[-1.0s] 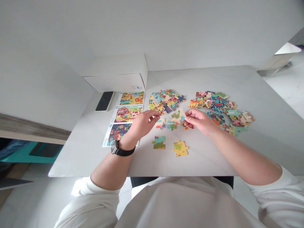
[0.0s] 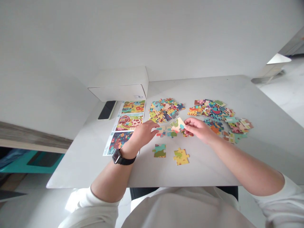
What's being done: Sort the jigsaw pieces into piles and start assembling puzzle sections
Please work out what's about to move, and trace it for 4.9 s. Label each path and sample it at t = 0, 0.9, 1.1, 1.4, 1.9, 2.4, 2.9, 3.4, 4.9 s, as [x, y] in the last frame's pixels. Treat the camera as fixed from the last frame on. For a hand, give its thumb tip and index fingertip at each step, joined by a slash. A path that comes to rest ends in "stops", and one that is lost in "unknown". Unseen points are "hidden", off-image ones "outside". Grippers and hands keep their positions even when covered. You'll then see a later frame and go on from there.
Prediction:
cream and green jigsaw piece: [178, 125] [178, 124] [177, 125] [173, 134] [173, 135] [165, 130] [149, 130] [151, 132] [155, 132]
left hand: [158, 130]/[160, 128] [159, 130]/[161, 129] [161, 125]/[163, 125] [168, 129]/[168, 127] [169, 131]/[168, 131] [161, 126]/[160, 125] [145, 127]/[145, 127] [146, 126]/[146, 125] [160, 135]/[161, 128]
right hand: [182, 127]/[184, 127] [182, 127]/[184, 127] [182, 127]/[182, 127] [178, 131]/[176, 131] [178, 131]/[176, 130] [179, 132]/[177, 131] [181, 130]/[179, 130] stops

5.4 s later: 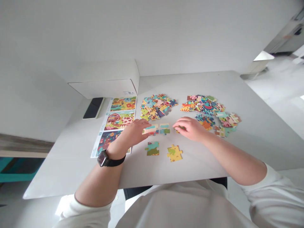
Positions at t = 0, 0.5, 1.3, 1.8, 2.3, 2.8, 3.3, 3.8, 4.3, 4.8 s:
teal jigsaw piece with red and yellow stripes: hidden hidden hidden hidden hidden [204, 101] [188, 110] [175, 120] [164, 128] [164, 129]
left hand: [150, 133]/[153, 126] [154, 133]/[152, 127] [153, 127]/[153, 123] [153, 127]/[154, 124] [153, 127]/[154, 125] [153, 127]/[154, 124] [152, 125]/[153, 122] [160, 126]/[159, 123] stops
right hand: [176, 127]/[172, 129] [170, 138]/[167, 134] [186, 116]/[182, 114] [193, 111]/[194, 104] [195, 112]/[196, 105] [205, 107]/[206, 97] [187, 118]/[190, 107] [176, 130]/[178, 118] [171, 135]/[169, 127] [172, 136]/[168, 122]

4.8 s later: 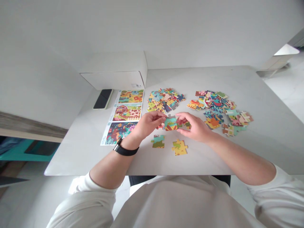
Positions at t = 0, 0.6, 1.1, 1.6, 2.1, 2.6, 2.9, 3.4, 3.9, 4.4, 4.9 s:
teal jigsaw piece with red and yellow stripes: [171, 123] [171, 125] [171, 126] [171, 126] [171, 126] [172, 125] [172, 125] [157, 120] [146, 156] [150, 153] [149, 152]
left hand: [167, 119]/[167, 118] [167, 120]/[167, 120] [167, 121]/[167, 121] [167, 120]/[167, 120] [166, 120]/[167, 120] [166, 118]/[166, 120] [172, 132]/[170, 119] [156, 127]/[157, 116] [144, 162]/[146, 154] [148, 158]/[151, 151] [156, 134]/[158, 119]
right hand: [178, 130]/[175, 116] [177, 131]/[174, 119] [177, 133]/[174, 120] [178, 132]/[174, 120] [178, 132]/[174, 120] [178, 132]/[174, 119] [178, 132]/[175, 120] [178, 133]/[172, 125] [168, 152]/[161, 145] [170, 146]/[165, 141] [166, 131]/[163, 123]

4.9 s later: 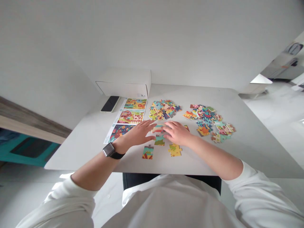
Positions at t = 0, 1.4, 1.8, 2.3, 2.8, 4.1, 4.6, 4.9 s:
cream and green jigsaw piece: [153, 128] [153, 128] [155, 127] [156, 124] [156, 121] stops
cream, blue and coral jigsaw piece: [159, 129] [159, 129] [162, 127] [164, 122] stops
teal and olive green jigsaw piece: [160, 140] [160, 140] [160, 140] [160, 140] [160, 140] [164, 133] stops
yellow jigsaw piece with green patch: [175, 150] [175, 150] [175, 150] [175, 150] [175, 150] [176, 141] [179, 140] [179, 140]
teal jigsaw piece with red and yellow stripes: [148, 152] [148, 152] [148, 152] [148, 152] [148, 152] [150, 143] stops
left hand: [155, 137]/[157, 124] [156, 111]/[159, 101] [157, 131]/[161, 130] [159, 123]/[163, 123] [149, 151]/[155, 142] [151, 145]/[151, 139] [150, 134]/[149, 131] [158, 122]/[157, 123]
right hand: [164, 135]/[161, 128] [168, 113]/[165, 108] [178, 133]/[174, 130] [179, 125]/[174, 124] [185, 129]/[180, 127] [172, 144]/[167, 139] [176, 131]/[171, 128] [176, 133]/[173, 132]

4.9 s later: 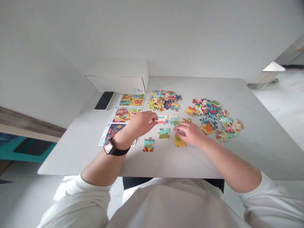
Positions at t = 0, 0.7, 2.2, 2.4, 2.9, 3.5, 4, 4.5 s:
teal and olive green jigsaw piece: [164, 133] [164, 133] [164, 133] [164, 134] [163, 140] [159, 146] stops
left hand: [157, 121]/[156, 122] [159, 130]/[161, 128] [147, 133]/[148, 132] [147, 135]/[147, 134] [148, 140]/[147, 138] [148, 140]/[147, 138] [147, 139]/[146, 140] [147, 140]/[146, 141]
right hand: [176, 132]/[174, 131] [182, 131]/[180, 132] [169, 139]/[167, 135] [169, 140]/[169, 136] [167, 144]/[167, 139] [165, 151]/[160, 145] [161, 157]/[155, 147] [164, 150]/[158, 144]

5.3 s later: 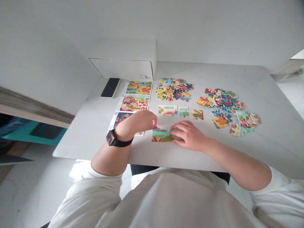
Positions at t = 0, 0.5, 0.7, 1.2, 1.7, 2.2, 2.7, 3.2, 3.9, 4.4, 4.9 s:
yellow jigsaw piece with green patch: [192, 131] [192, 131] [192, 131] [192, 131] [192, 131] [192, 131] [192, 131] [193, 134] [197, 135] stops
left hand: [157, 127]/[152, 128] [161, 132]/[158, 129] [160, 132]/[158, 130] [160, 130]/[158, 131] [160, 130]/[158, 129] [165, 116]/[162, 118] [161, 110]/[159, 112] [162, 110]/[160, 113] stops
right hand: [174, 140]/[170, 135] [174, 141]/[171, 137] [174, 140]/[171, 137] [174, 140]/[172, 137] [174, 140]/[170, 135] [185, 124]/[183, 124] [210, 109]/[207, 107] [194, 138]/[190, 131] [205, 117]/[203, 117] [200, 119]/[198, 112] [202, 120]/[199, 111]

